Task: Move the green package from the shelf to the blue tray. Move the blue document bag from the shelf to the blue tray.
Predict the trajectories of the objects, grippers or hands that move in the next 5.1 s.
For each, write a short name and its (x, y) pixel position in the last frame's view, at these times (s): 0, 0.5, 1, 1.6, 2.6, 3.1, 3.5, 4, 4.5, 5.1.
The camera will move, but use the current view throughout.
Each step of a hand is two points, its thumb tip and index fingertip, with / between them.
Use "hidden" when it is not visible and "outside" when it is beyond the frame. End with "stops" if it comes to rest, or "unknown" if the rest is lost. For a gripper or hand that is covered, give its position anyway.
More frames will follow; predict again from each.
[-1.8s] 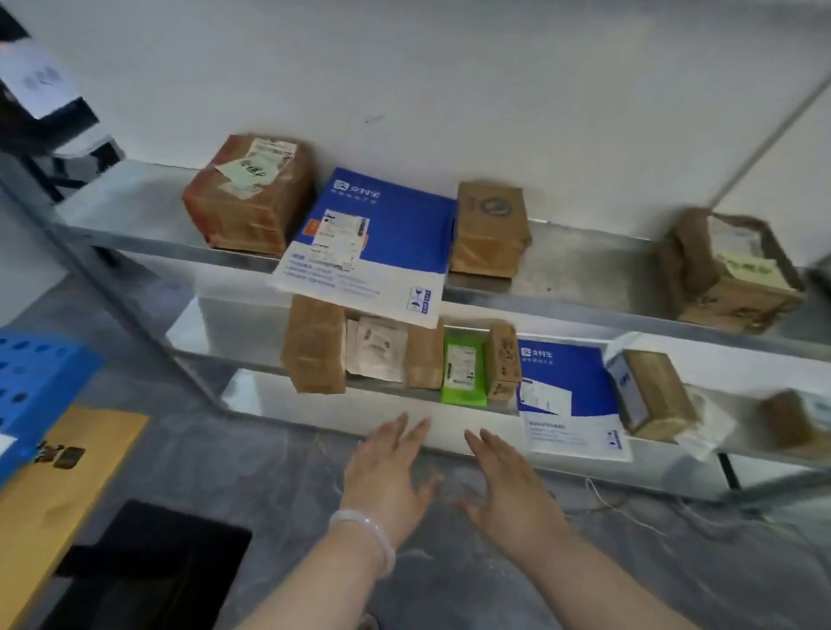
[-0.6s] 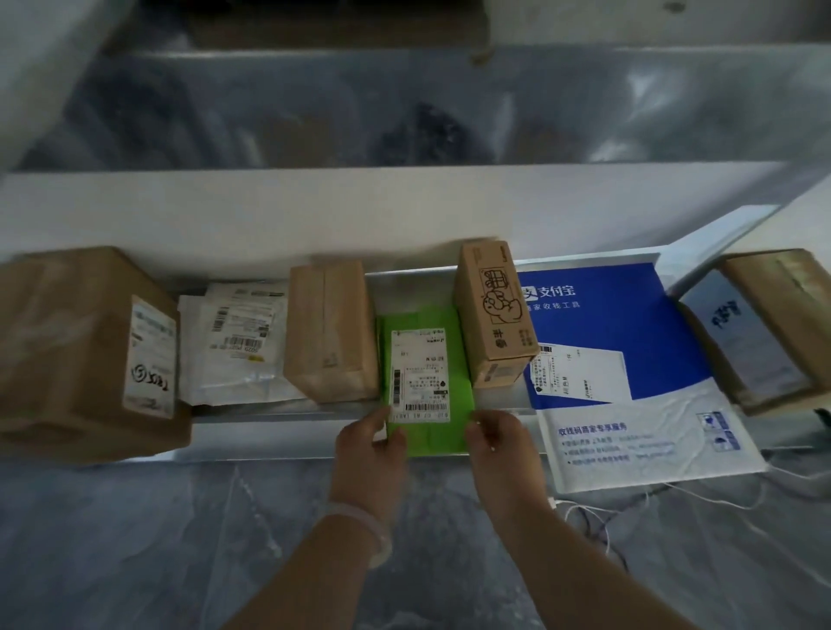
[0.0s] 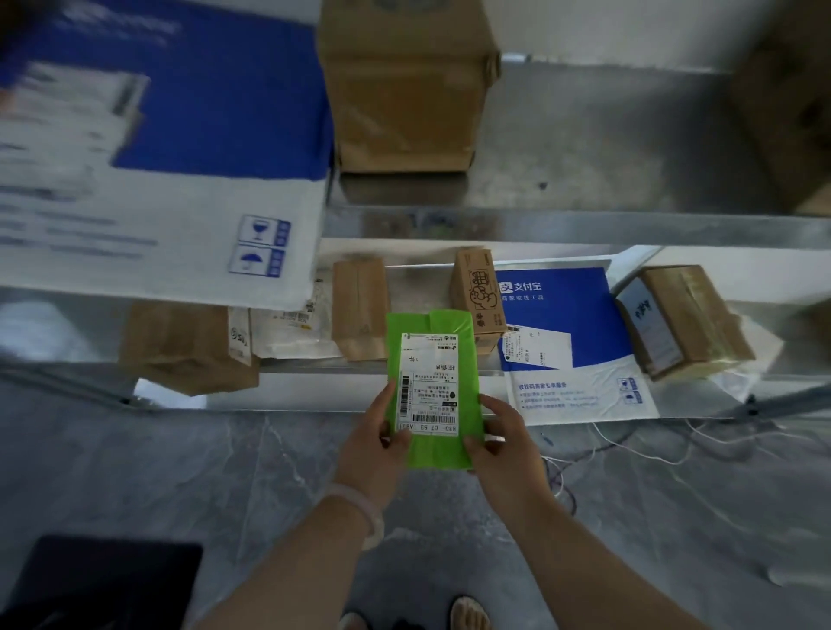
green package with white label: (434, 388) (280, 620) hidden hidden hidden hidden hidden hidden hidden hidden
left hand: (405, 429)/(399, 378) outside unknown
right hand: (463, 438)/(471, 397) outside/(383, 620) unknown

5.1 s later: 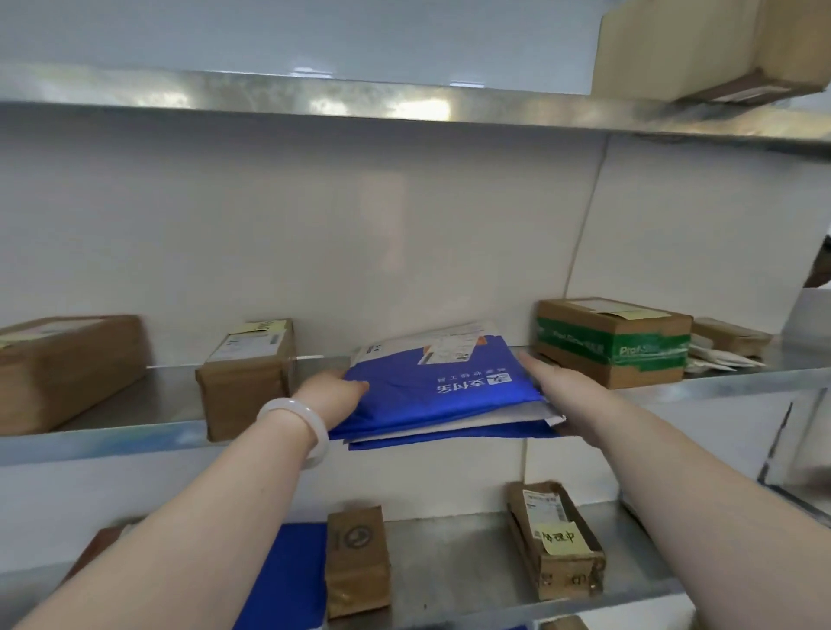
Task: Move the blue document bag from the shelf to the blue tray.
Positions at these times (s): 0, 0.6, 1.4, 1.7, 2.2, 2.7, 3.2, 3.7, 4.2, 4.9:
stack of blue padded document bags: (441, 386) (430, 389) (437, 397) (331, 469) outside hidden hidden hidden hidden hidden
left hand: (363, 382)/(350, 387) (394, 406)/(361, 395) (397, 470)/(363, 412) outside unknown
right hand: (512, 352)/(513, 380) (517, 371)/(512, 389) (582, 418)/(576, 357) (510, 589)/(522, 428) unknown

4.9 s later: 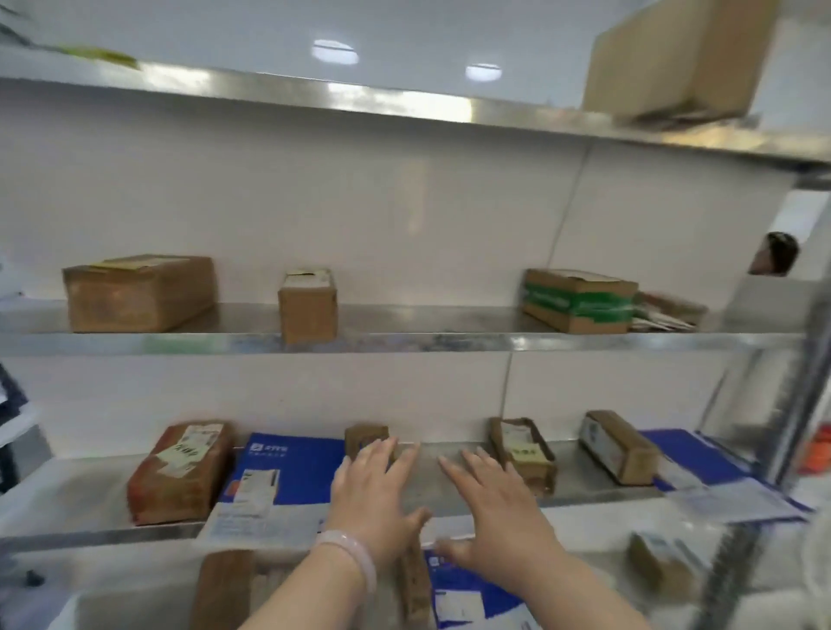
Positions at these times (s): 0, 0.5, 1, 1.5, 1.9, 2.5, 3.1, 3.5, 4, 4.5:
blue and white document bag with orange patch: (275, 491) (275, 491) (275, 491) (275, 491) (275, 491) (291, 484) (288, 485) (181, 553) outside hidden
left hand: (434, 498)/(417, 428) (594, 446)/(587, 389) (475, 440)/(469, 397) (334, 489)/(317, 453) (257, 510)/(247, 481) (249, 519)/(250, 489) (242, 540)/(239, 500) outside/(103, 599) outside unknown
right hand: (430, 533)/(440, 445) (585, 479)/(600, 410) (478, 459)/(486, 405) (362, 496)/(362, 455) (331, 506)/(342, 486) (323, 510)/(333, 489) (333, 519)/(336, 490) (256, 577)/(252, 539) outside unknown

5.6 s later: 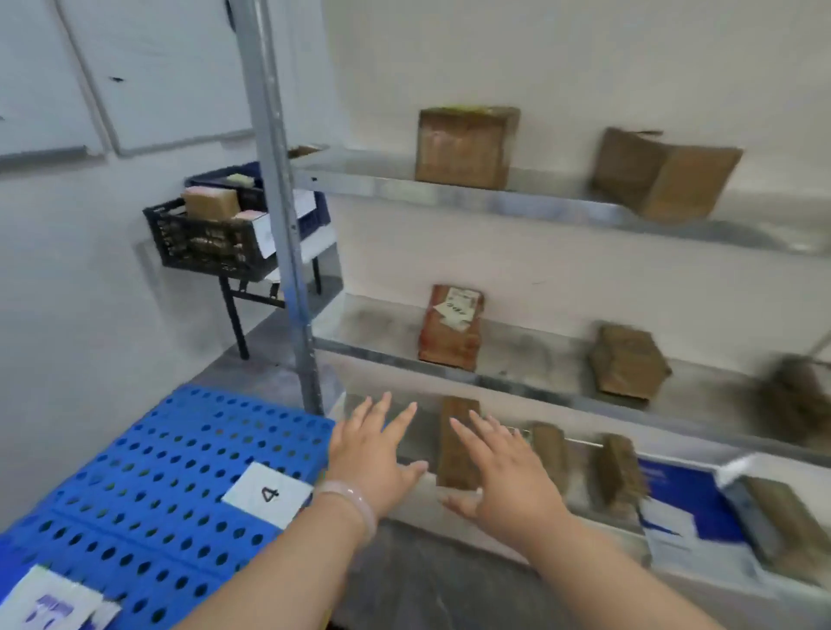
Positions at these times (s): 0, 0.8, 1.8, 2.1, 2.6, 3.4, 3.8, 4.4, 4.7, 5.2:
bunch of blue and white document bags: hidden outside outside outside outside outside outside outside (793, 549) (533, 547)
left hand: (430, 456)/(415, 393) outside outside outside outside outside outside outside outside/(733, 609) outside
right hand: (441, 494)/(452, 411) outside outside outside outside outside outside outside outside (577, 487)/(556, 471)

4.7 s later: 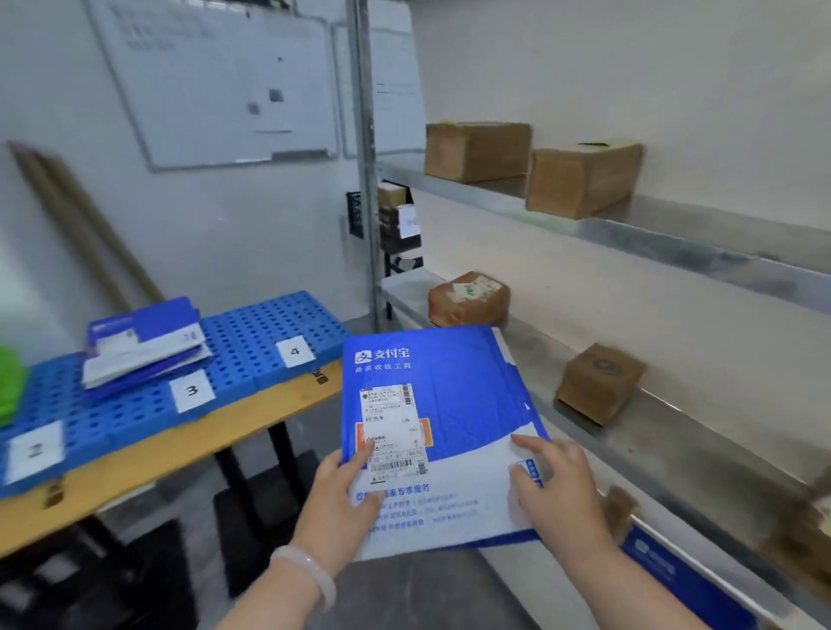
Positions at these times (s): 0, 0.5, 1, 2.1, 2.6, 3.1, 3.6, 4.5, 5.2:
bunch of blue and white document bags: (439, 439) (303, 364) (183, 333) (131, 329) stops
blue and white document bag with white label: (688, 585) (688, 585) (688, 585) (688, 585) (688, 585) (688, 585) (688, 585) (659, 615) (622, 561)
left hand: (379, 487)/(368, 438) (262, 406)/(245, 373) (142, 366)/(136, 336) (219, 320)/(221, 296) (383, 374)/(400, 345) (520, 478)/(540, 445) (578, 561)/(594, 531) (599, 620)/(613, 598) (540, 584)/(555, 550)
right hand: (514, 461)/(511, 434) (364, 363)/(356, 348) (235, 326)/(229, 319) (228, 337)/(245, 309) (382, 388)/(416, 359) (526, 504)/(569, 475) outside/(657, 624) outside outside

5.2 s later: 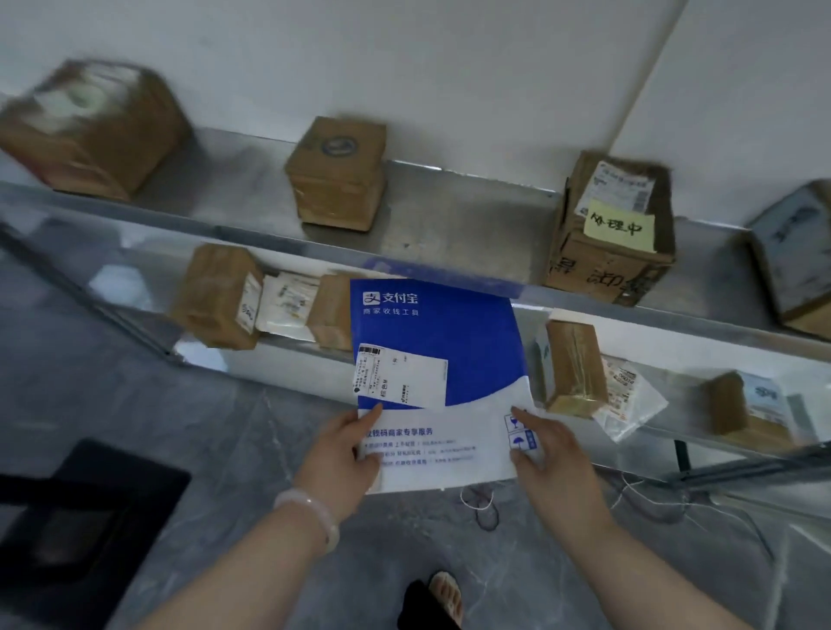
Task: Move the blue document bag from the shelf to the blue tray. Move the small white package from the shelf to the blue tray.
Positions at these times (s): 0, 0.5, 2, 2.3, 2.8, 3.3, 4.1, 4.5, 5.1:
blue and white document bag with white label: (441, 383) outside hidden hidden hidden hidden hidden hidden hidden
left hand: (375, 454)/(377, 406) outside outside outside unknown
right hand: (519, 447)/(512, 407) (115, 534)/(93, 477) outside outside unknown

